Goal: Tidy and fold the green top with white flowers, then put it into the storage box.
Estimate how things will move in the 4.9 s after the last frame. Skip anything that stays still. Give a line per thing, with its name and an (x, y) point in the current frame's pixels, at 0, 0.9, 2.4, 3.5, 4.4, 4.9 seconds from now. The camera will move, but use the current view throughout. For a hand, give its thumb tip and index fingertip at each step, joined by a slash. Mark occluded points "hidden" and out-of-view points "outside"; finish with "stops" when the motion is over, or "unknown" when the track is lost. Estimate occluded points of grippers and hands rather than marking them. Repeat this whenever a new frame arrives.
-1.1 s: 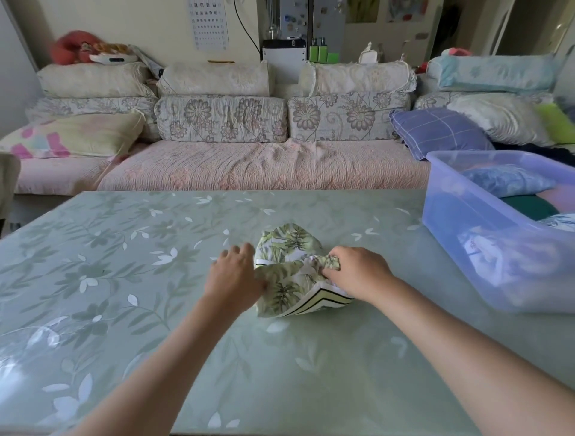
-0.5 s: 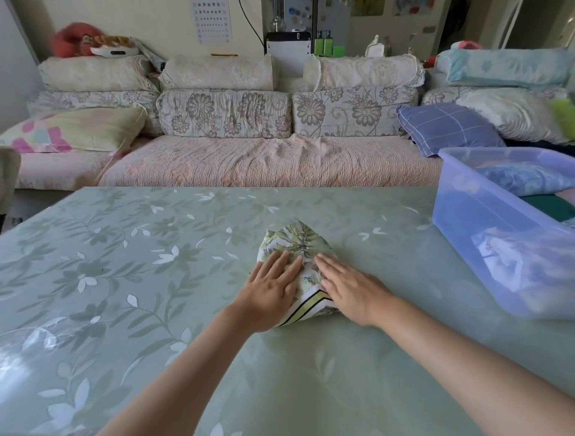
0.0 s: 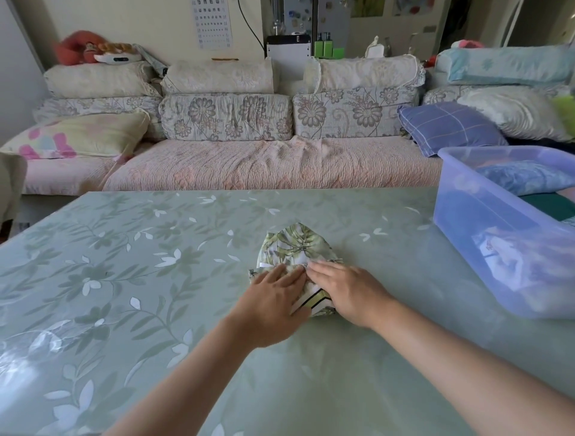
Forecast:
green floral top: (299, 268) (298, 290) (301, 286) (564, 163) (550, 208) (545, 208)
left hand: (312, 304)/(312, 267) (277, 282)/(267, 265) (286, 310)/(290, 257) (511, 162)/(551, 127) (525, 203)/(529, 198) (529, 214)/(527, 187)
right hand: (328, 290)/(310, 269) (328, 277)/(326, 256) (319, 303)/(303, 255) outside outside/(559, 188) (551, 202)/(552, 185)

